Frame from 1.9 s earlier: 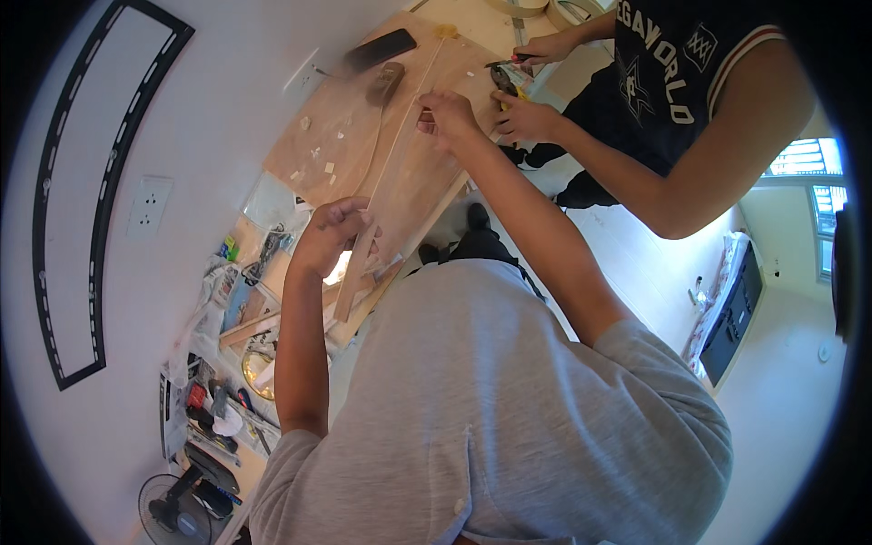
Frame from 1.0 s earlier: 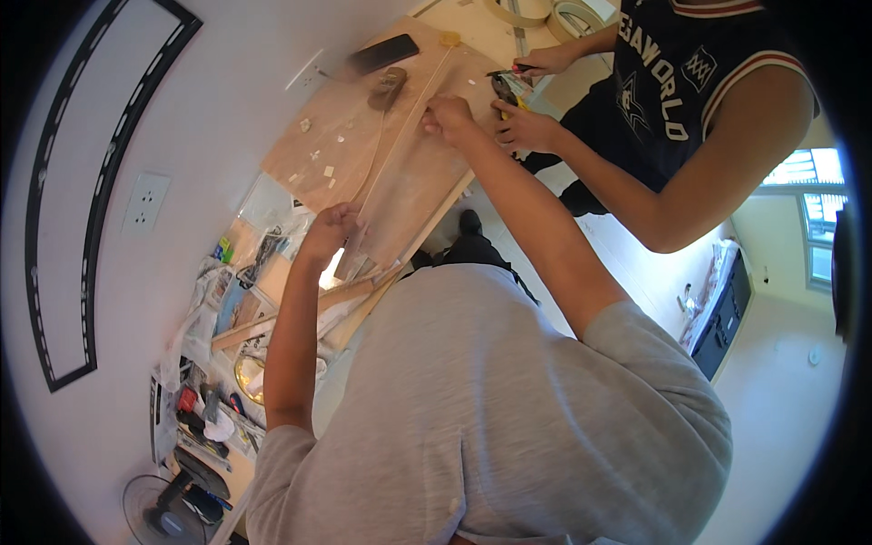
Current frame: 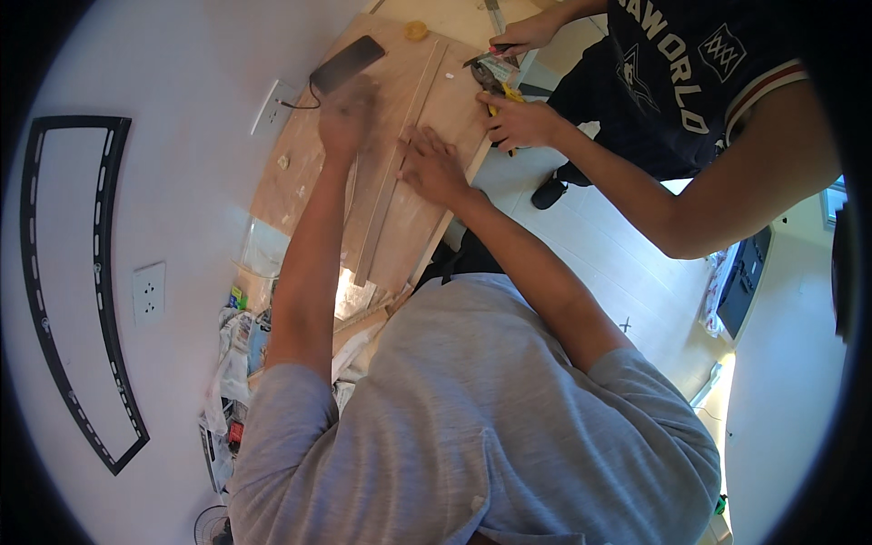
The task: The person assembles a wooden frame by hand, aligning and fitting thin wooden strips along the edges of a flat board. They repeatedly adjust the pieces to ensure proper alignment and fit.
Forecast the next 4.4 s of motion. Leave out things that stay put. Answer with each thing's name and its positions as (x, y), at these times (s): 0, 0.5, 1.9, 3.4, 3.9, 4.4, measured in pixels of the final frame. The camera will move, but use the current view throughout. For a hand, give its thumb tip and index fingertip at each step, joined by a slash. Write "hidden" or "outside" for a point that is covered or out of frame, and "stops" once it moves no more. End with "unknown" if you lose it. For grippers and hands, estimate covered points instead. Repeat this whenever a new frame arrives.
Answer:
long thin wooden strip: (398, 153) (396, 166) (405, 143) (403, 135) (408, 122) (409, 140)
small wooden hand plane: (356, 98) (329, 215) (357, 252) (379, 167) (392, 140) (413, 64)
left hand: (358, 97)/(340, 85) (335, 226)/(317, 208) (365, 269)/(351, 242) (387, 187)/(371, 163) (398, 160)/(388, 134) (422, 79)/(403, 60)
right hand: (403, 177)/(400, 142) (406, 151)/(413, 112) (421, 130)/(422, 104) (437, 98)/(428, 77) (444, 103)/(427, 78) (441, 104)/(429, 81)

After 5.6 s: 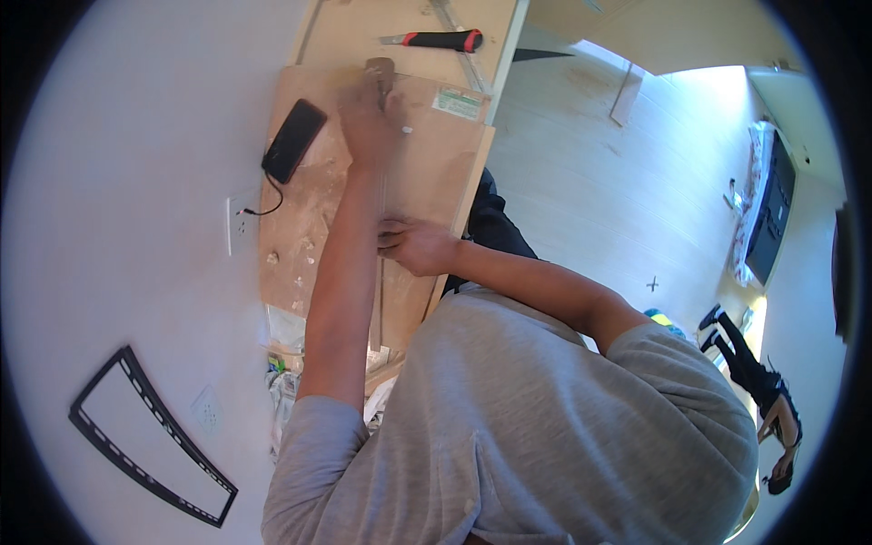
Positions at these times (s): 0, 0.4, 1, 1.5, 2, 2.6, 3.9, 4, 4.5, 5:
long thin wooden strip: (386, 191) (380, 180) (386, 202) (397, 219) (405, 217) (398, 223) (408, 233) (405, 237) (408, 228) (406, 225)
small wooden hand plane: (377, 83) (295, 71) (325, 295) (328, 339) (331, 361) (364, 370) (364, 353) (367, 352) (375, 324) (352, 354)
left hand: (393, 98)/(371, 74) (325, 77)/(281, 62) (341, 288)/(314, 281) (348, 324)/(323, 322) (348, 342)/(325, 341) (377, 359)/(362, 367) (384, 341)/(359, 329) (389, 340)/(365, 328) (392, 311)/(371, 300) (372, 338)/(350, 328)
right hand: (399, 258)/(376, 252) (395, 254)/(375, 248) (401, 166)/(384, 156) (414, 201)/(395, 194) (420, 203)/(405, 197) (405, 210)/(389, 209) (407, 226)/(412, 169) (402, 225)/(417, 163) (405, 221)/(416, 163) (415, 205)/(418, 169)

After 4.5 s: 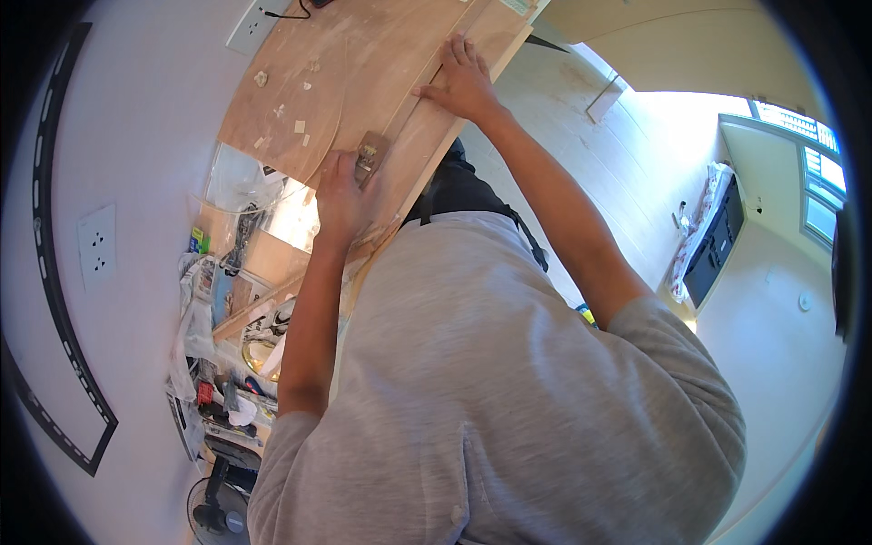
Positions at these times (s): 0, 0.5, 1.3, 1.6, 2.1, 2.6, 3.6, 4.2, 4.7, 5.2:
long thin wooden strip: (414, 98) (413, 95) (427, 72) (444, 54) (447, 39) (436, 49) (399, 67) (415, 71) (441, 102) (409, 83)
small wooden hand plane: (368, 158) (326, 189) (390, 121) (424, 68) (436, 39) (371, 17) (364, 21) stops
left hand: (374, 176)/(355, 155) (342, 202)/(319, 181) (391, 141)/(374, 118) (419, 90)/(402, 68) (433, 58)/(415, 39) (375, 32)/(352, 9) (348, 120)/(334, 111) (263, 171)/(256, 156) (283, 159)/(289, 149) (325, 167)/(321, 163)
right hand: (416, 88)/(447, 39) (431, 76)/(447, 45) (435, 74)/(443, 50) (444, 76)/(443, 50) (439, 82)/(440, 55) (448, 53)/(443, 20) (401, 83)/(388, 64) (425, 75)/(418, 63) (428, 118)/(410, 96) (429, 101)/(413, 81)

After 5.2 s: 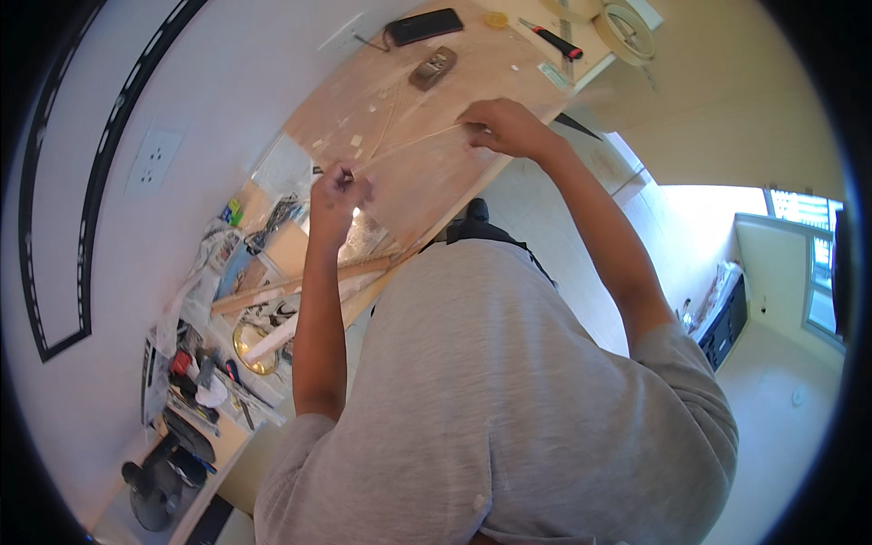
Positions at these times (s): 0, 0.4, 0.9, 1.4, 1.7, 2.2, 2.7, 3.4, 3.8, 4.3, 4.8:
long thin wooden strip: (456, 127) (465, 102) (467, 88) (479, 106) (464, 125) (472, 115) (476, 108) (474, 111) (484, 96) stops
small wooden hand plane: (432, 68) (432, 68) (434, 68) (418, 96) (405, 205) (422, 181) (450, 62) (430, 168) (471, 108) (517, 48) outside
left hand: (370, 177)/(367, 174) (421, 202)/(404, 196) (427, 96)/(411, 57) (417, 111)/(405, 87) (404, 225)/(400, 194) (423, 202)/(421, 173) (450, 77)/(440, 60) (429, 186)/(427, 158) (469, 124)/(463, 99) (514, 63)/(509, 42) outside
right hand: (469, 146)/(460, 127) (463, 130)/(447, 111) (448, 137)/(437, 122) (464, 133)/(481, 99) (455, 139)/(480, 102) (471, 130)/(479, 106) (474, 127)/(481, 105) (469, 131)/(478, 108) (472, 135)/(478, 112) (468, 150)/(471, 133) (474, 152)/(469, 135)

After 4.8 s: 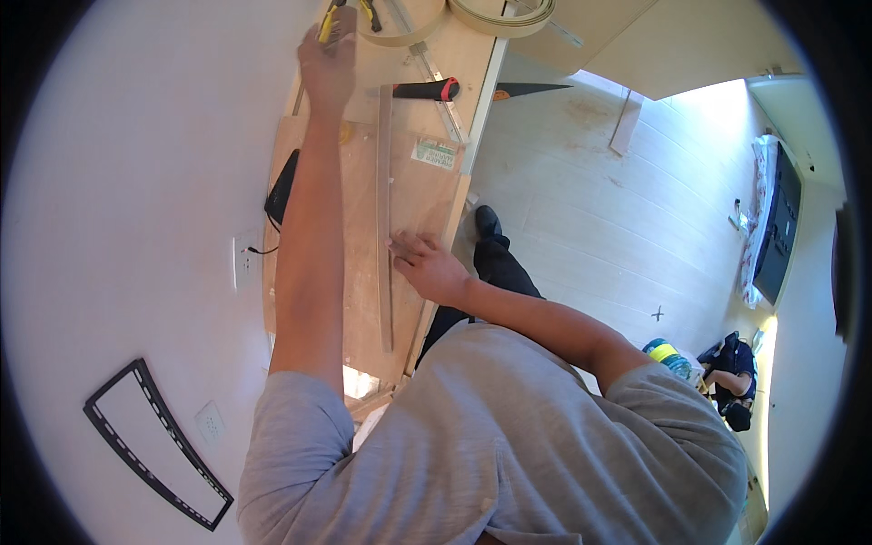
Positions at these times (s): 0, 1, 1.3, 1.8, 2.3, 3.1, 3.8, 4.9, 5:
long thin wooden strip: (384, 204) (361, 262) (342, 302) (332, 304) (316, 295) (320, 283) (317, 284) (390, 289) (389, 293)
small wooden hand plane: (341, 27) (313, 288) stops
left hand: (352, 39)/(320, 30) (360, 312)/(349, 302) (335, 339)/(321, 334) (311, 369)/(300, 364) (307, 377)/(292, 370) (290, 380)/(279, 367) (281, 395)/(269, 381) (346, 366)/(324, 369) (337, 353)/(312, 354)
right hand: (410, 275)/(398, 260) (380, 243)/(369, 233) (358, 294)/(342, 282) (350, 290)/(334, 282) (335, 275)/(317, 269) (332, 282)/(315, 275) (373, 184)/(356, 168) (412, 206)/(404, 199) (416, 224)/(404, 210)

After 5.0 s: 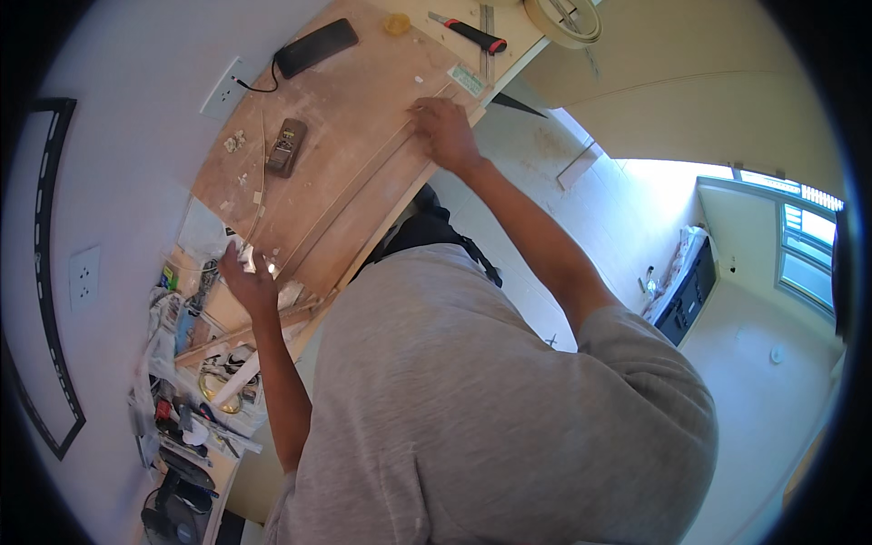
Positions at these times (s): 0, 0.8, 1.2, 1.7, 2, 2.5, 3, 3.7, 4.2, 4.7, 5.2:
long thin wooden strip: (352, 192) (364, 173) (370, 164) (372, 170) (352, 172) (356, 179) (359, 170) (358, 178) (354, 186) (360, 182) (368, 175)
small wooden hand plane: (286, 147) (353, 152) (368, 158) (472, 63) (394, 106) (389, 130) (445, 12) (288, 113) stops
left hand: (261, 248)/(232, 239) (353, 172)/(343, 140) (361, 183)/(371, 149) (464, 82)/(472, 51) (389, 126)/(391, 94) (382, 155)/(391, 122) (450, 28)/outside (320, 165)/(300, 136) (347, 209)/(335, 198) (347, 209)/(333, 202) (346, 212)/(336, 205)
right hand: (413, 134)/(409, 117) (355, 243)/(340, 224) (331, 257)/(317, 231) (333, 255)/(313, 234) (329, 252)/(310, 234) (333, 253)/(312, 235) (332, 253)/(312, 235) (408, 112)/(407, 108) (385, 160)/(380, 147) (422, 131)/(414, 123) (464, 91)/(456, 79)

